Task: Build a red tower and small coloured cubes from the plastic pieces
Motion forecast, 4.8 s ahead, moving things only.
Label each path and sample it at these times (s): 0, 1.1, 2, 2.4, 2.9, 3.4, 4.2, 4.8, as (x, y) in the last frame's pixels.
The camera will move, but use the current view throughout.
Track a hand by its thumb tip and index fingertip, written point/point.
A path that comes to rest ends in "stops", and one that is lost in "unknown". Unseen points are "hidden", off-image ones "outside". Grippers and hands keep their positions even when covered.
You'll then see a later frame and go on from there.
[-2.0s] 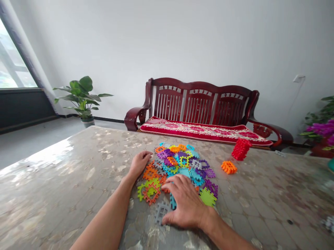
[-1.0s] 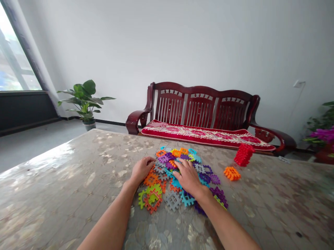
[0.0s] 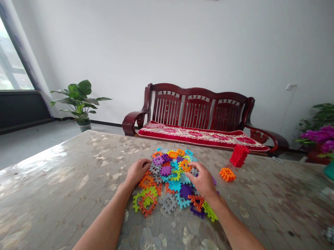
orange plastic frame piece: (185, 166) (228, 171) (229, 172) (229, 172) (229, 172) (229, 172) (229, 172) hidden
orange plastic frame piece: (173, 154) (173, 154) (173, 154) (173, 154) (174, 154) (205, 172) (207, 168) (229, 170)
right hand: (189, 172)/(190, 166) (224, 174)/(235, 168) (210, 168)/(212, 160) (176, 159)/(174, 152) (177, 157)/(174, 154) (208, 173)/(203, 163) (207, 171)/(210, 161) (229, 174)/(235, 164)

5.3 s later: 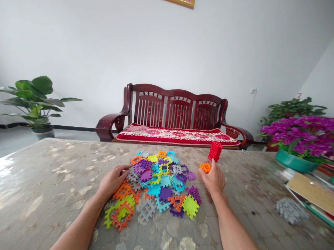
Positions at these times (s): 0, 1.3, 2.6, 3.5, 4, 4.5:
orange plastic frame piece: (162, 154) (162, 154) (165, 154) (207, 167) stops
right hand: (202, 168)/(213, 159) (202, 166)/(210, 158) (165, 159)/(166, 151) (206, 168)/(214, 161) (204, 170)/(214, 161) (203, 172)/(213, 162)

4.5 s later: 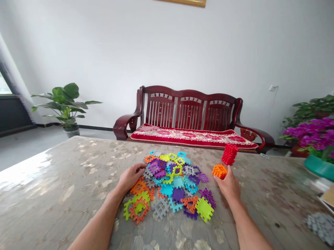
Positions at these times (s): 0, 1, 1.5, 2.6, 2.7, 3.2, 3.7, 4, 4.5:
dark orange piece with round hole: (150, 159) (150, 159) (146, 158) (188, 170) (194, 166) (222, 168) (221, 168) (221, 169) (219, 166)
left hand: (143, 170)/(147, 168) (142, 166)/(148, 161) (147, 162)/(147, 162) (188, 170)/(183, 172) (180, 166)/(178, 166) (123, 165)/(124, 163) (128, 168)/(128, 166) stops
right hand: (216, 174)/(227, 165) (196, 176)/(193, 174) (197, 176)/(193, 174) (187, 175)/(188, 164) (195, 170)/(196, 161) (221, 169)/(229, 162) (217, 171)/(228, 163) (219, 169)/(228, 162) (216, 167)/(226, 158)

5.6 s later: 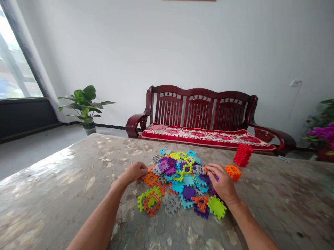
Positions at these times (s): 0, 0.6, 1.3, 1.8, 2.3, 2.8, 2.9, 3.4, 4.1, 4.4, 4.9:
orange plastic frame piece: hidden hidden (169, 162) (167, 164) (171, 163) (169, 165) (171, 164) (200, 171) (198, 173) (200, 175) (201, 171)
left hand: (145, 172)/(144, 175) (136, 163)/(137, 165) (139, 163)/(140, 165) stops
right hand: (210, 172)/(205, 169) (156, 179)/(153, 165) (193, 166)/(185, 161) (171, 165)/(164, 161) (179, 161)/(171, 159) (174, 161)/(168, 162) (176, 160)/(171, 162) (210, 169)/(203, 164) (205, 173)/(204, 164) (202, 175)/(203, 166) (201, 176)/(202, 165)

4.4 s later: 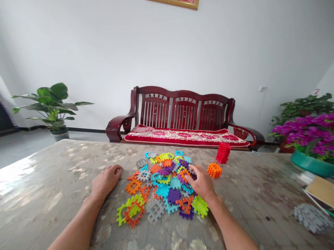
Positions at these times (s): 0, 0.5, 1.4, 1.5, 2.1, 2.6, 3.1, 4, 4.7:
orange plastic frame piece: (185, 176) (186, 172) (215, 167) (215, 167) (215, 167) (215, 167) (215, 167) (215, 167) hidden
orange plastic lattice piece: (134, 187) (134, 187) (134, 187) (134, 187) (134, 187) (131, 189) (135, 179) (183, 170) (213, 163)
right hand: (187, 176)/(188, 166) (186, 177)/(187, 166) (212, 168)/(219, 161) (212, 168)/(219, 161) (189, 169)/(186, 164) (138, 188)/(126, 190) (139, 181)/(136, 182) (186, 177)/(185, 165) (210, 164)/(215, 160)

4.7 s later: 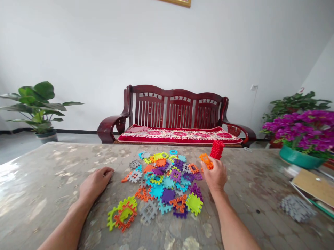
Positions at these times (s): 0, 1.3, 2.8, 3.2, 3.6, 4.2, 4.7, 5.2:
right hand: (203, 162)/(208, 157) (205, 168)/(216, 159) (146, 192)/(142, 179) (150, 164)/(149, 157) (160, 166)/(159, 168) (154, 163)/(153, 156) (154, 164)/(154, 155) (154, 160)/(152, 150)

